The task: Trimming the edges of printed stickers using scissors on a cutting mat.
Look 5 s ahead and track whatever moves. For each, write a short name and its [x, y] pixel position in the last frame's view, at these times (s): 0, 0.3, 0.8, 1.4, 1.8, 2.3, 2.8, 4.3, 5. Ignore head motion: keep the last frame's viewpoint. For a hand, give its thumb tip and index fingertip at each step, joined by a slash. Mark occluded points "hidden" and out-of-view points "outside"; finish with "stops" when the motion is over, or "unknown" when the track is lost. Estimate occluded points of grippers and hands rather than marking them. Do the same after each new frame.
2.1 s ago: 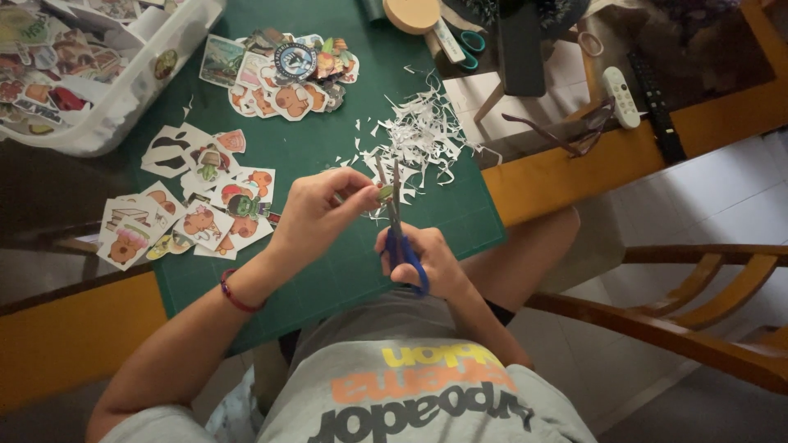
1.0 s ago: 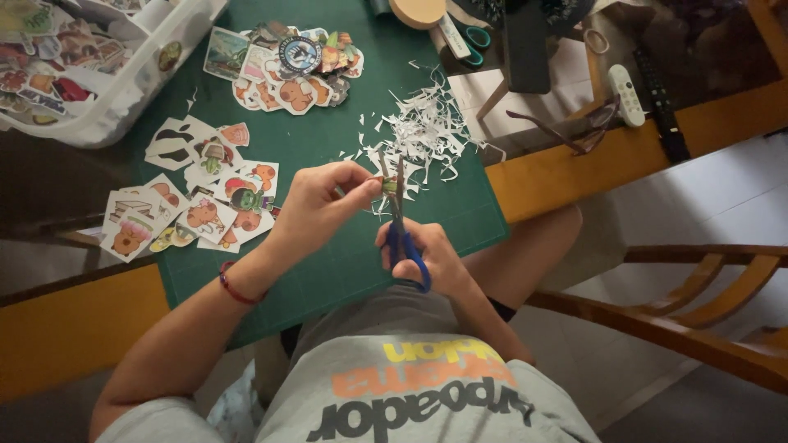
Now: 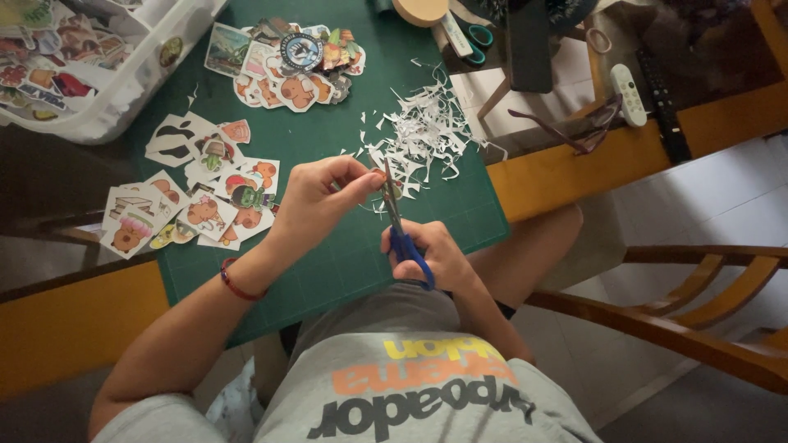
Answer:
small potted cactus sticker: [384, 186] [385, 183] [398, 196] [397, 204] [394, 204] [391, 207] [394, 205] [388, 183] [389, 188]
left hand: [380, 178]/[375, 191] [383, 182]/[375, 193] [403, 212]/[392, 219] [391, 195]/[389, 198] [389, 196]/[388, 198] [391, 197]/[388, 199] [388, 194]/[388, 198] [384, 185]/[384, 185] [384, 189]/[380, 197]
right hand: [391, 277]/[386, 253] [393, 277]/[384, 252] [409, 273]/[383, 245] [404, 279]/[379, 248] [404, 279]/[383, 251] [404, 280]/[385, 251] [401, 278]/[385, 252] [395, 272]/[389, 253] [394, 276]/[384, 249]

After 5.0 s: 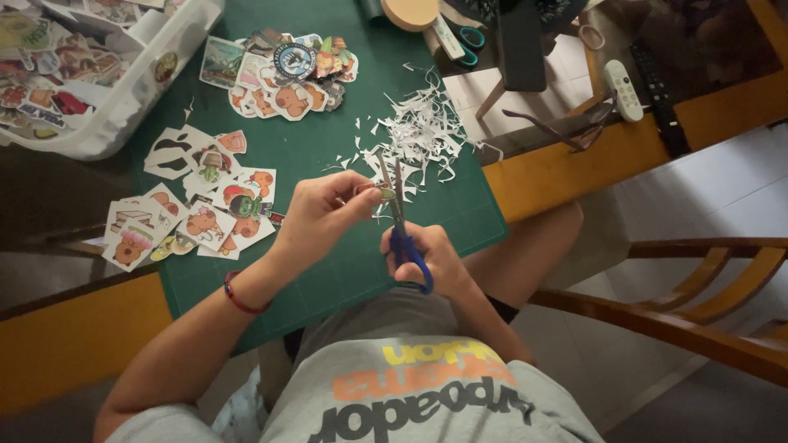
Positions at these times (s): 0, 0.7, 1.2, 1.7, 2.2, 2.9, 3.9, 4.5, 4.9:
small potted cactus sticker: [384, 193] [377, 187] [378, 181] [377, 190] [379, 188] [384, 188] [374, 179] [377, 190] [377, 189]

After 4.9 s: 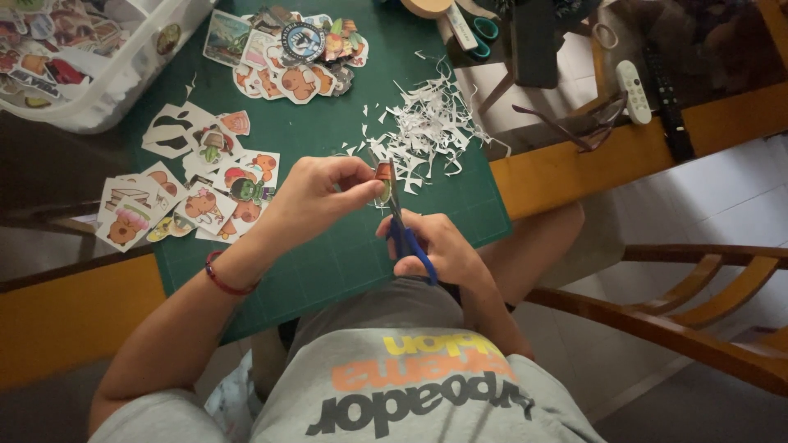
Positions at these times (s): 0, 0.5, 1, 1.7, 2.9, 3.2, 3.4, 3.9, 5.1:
blue-handled scissors: [398, 219] [400, 217] [399, 218] [414, 223] [432, 192] [441, 180] [434, 180] [440, 188] [387, 198]
small potted cactus sticker: [383, 180] [384, 180] [383, 179] [363, 148] [382, 181] [387, 193] [388, 193] [373, 174] [378, 174]
left hand: [379, 188]/[375, 193] [379, 187]/[374, 193] [380, 184]/[376, 191] [365, 159]/[361, 173] [390, 193]/[392, 183] [394, 200]/[398, 189] [394, 199]/[399, 190] [375, 172]/[380, 182] [373, 168]/[372, 191]
right hand: [392, 273]/[382, 236] [395, 273]/[385, 245] [392, 268]/[385, 244] [395, 254]/[399, 230] [393, 191]/[410, 177] [392, 196]/[406, 178] [396, 194]/[408, 180] [405, 185]/[422, 166] [369, 238]/[370, 214]

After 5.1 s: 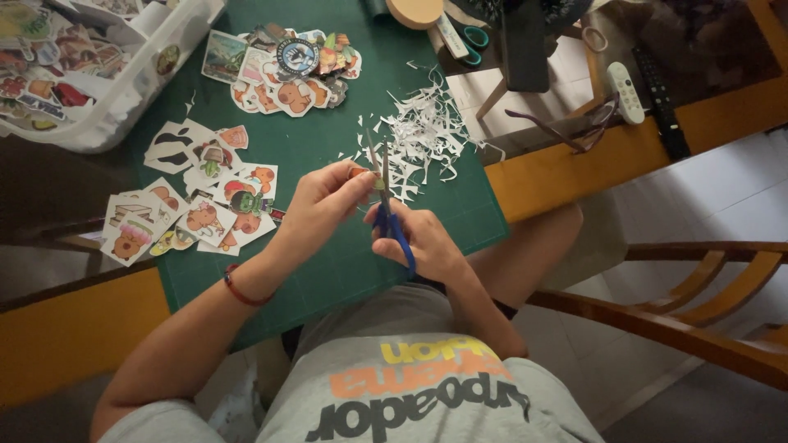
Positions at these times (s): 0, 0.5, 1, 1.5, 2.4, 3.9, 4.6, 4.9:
blue-handled scissors: [385, 204] [386, 204] [393, 201] [408, 193] [379, 209] stops
small potted cactus sticker: [376, 181] [380, 182] [384, 181] [383, 194] [358, 161] [366, 164] stops
left hand: [370, 175]/[370, 198] [376, 177]/[374, 202] [378, 182]/[378, 206] [376, 193]/[378, 194] [356, 170]/[352, 174] [363, 170]/[362, 179] [368, 176]/[368, 182] [367, 175]/[367, 182]
right hand: [369, 244]/[369, 221] [368, 243]/[369, 221] [370, 243]/[374, 229] [381, 225]/[384, 215] [362, 255]/[364, 228] [366, 257]/[369, 237] stops

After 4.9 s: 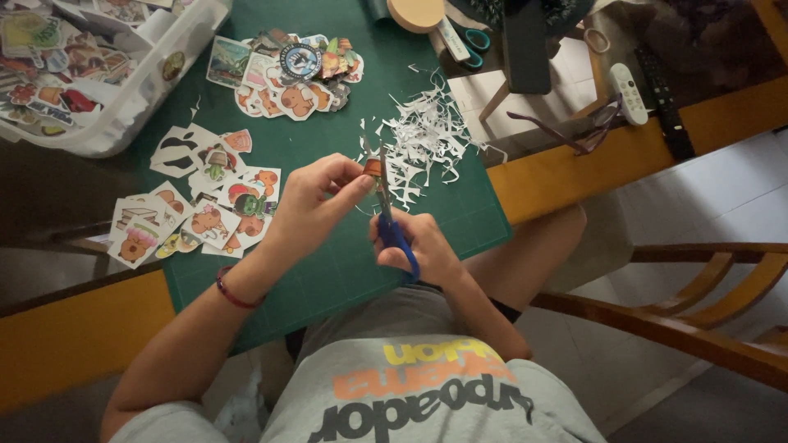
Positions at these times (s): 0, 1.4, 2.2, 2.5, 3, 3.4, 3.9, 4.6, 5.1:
small potted cactus sticker: [373, 171] [383, 190] [391, 194] [396, 195] [397, 193] [392, 191] [376, 196] stops
left hand: [369, 178]/[370, 185] [376, 188]/[375, 195] [379, 189]/[382, 195] [382, 195]/[382, 197] [383, 196]/[385, 198] [377, 188]/[381, 189] [373, 179]/[373, 185] stops
right hand: [373, 261]/[372, 240] [383, 271]/[370, 243] [398, 273]/[376, 242] [396, 269]/[373, 241] [394, 268]/[372, 239] [393, 271]/[378, 242] [387, 274]/[378, 248] stops

